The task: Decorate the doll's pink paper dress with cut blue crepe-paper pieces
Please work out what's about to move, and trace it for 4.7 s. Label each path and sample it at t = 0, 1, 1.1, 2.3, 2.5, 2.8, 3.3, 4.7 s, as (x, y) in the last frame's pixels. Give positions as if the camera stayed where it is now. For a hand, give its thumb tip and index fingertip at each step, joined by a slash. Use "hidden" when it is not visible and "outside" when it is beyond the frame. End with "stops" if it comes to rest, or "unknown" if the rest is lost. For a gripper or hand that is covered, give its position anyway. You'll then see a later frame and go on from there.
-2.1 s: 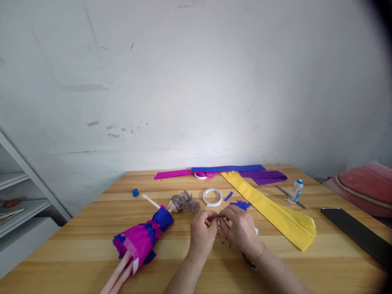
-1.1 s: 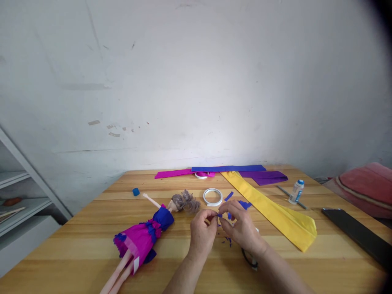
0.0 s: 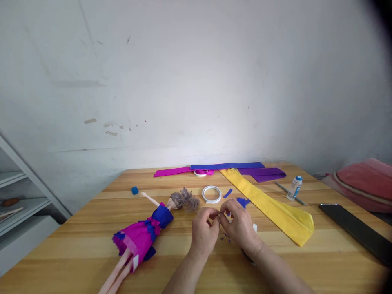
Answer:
small blue crepe-paper piece: (219, 214) (218, 213) (218, 213) (199, 225) (174, 231) (131, 242) (123, 248) (121, 251)
left hand: (216, 217)/(220, 215) (215, 215)/(219, 215) (215, 215)/(219, 215) (141, 245)/(137, 241) (97, 272)/(91, 266) (109, 262)/(110, 250) (107, 263)/(114, 248) (108, 264)/(114, 251)
right hand: (225, 215)/(223, 215) (224, 214)/(220, 214) (224, 214)/(220, 214) (201, 226)/(202, 229) unknown

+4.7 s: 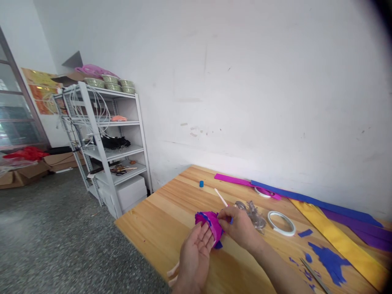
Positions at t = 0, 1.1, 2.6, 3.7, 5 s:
left hand: (202, 227)/(201, 219) (202, 225)/(203, 219) (201, 226)/(201, 218) (201, 226)/(201, 219) (247, 256)/(242, 252)
right hand: (223, 220)/(219, 222) (221, 224)/(211, 221) (222, 228)/(212, 226) (219, 228)/(210, 226) (322, 246)/(308, 241)

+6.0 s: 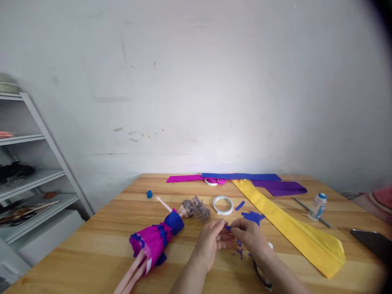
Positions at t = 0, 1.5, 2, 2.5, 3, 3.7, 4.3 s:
left hand: (223, 220)/(228, 224) (230, 228)/(227, 226) stops

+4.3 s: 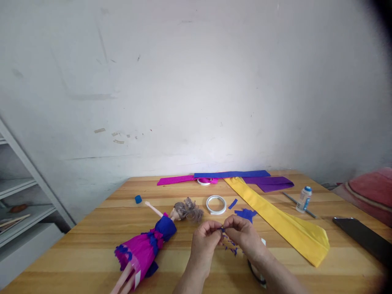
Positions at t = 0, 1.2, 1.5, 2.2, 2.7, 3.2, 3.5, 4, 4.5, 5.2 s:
right hand: (226, 230)/(226, 230) (227, 232)/(226, 231) (229, 232)/(224, 226) (229, 230)/(223, 231) (231, 233)/(223, 230) (229, 231)/(217, 227) (227, 232)/(222, 230) stops

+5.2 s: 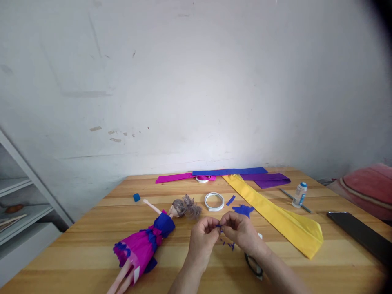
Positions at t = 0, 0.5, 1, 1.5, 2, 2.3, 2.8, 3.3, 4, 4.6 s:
small blue crepe-paper piece: (219, 226) (220, 226) (220, 226) (220, 228) (218, 228) (218, 227) (220, 222) (208, 229) (133, 265) (134, 262)
left hand: (220, 229)/(220, 225) (219, 228)/(220, 227) (219, 227)/(219, 227) (219, 229)/(218, 226) (218, 226)/(215, 227) (218, 225)/(216, 227) (217, 227)/(221, 226) (148, 252)/(143, 246) (113, 274)/(109, 267) (111, 273)/(108, 268)
right hand: (224, 229)/(222, 228) (225, 229)/(222, 226) (226, 228)/(222, 228) (227, 228)/(222, 231) (223, 228)/(222, 233) (223, 227)/(221, 232) (225, 221)/(222, 223) (209, 227)/(210, 233) (140, 261)/(136, 270) (141, 258)/(137, 267)

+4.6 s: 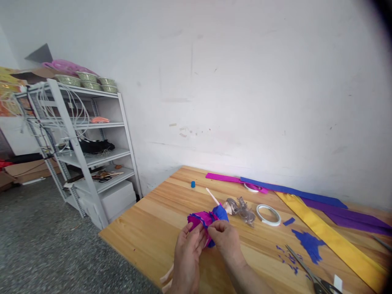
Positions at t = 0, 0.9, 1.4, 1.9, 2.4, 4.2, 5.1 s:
left hand: (199, 227)/(192, 223) (201, 230)/(193, 222) (199, 230)/(192, 223) (207, 231)/(198, 220) (208, 232)/(197, 220) (207, 225)/(206, 223) (209, 226)/(207, 224)
right hand: (212, 228)/(209, 233) (212, 229)/(208, 231) (216, 226)/(212, 231) (215, 230)/(210, 233) (213, 231)/(210, 234) (224, 226)/(222, 226) (218, 231)/(212, 230)

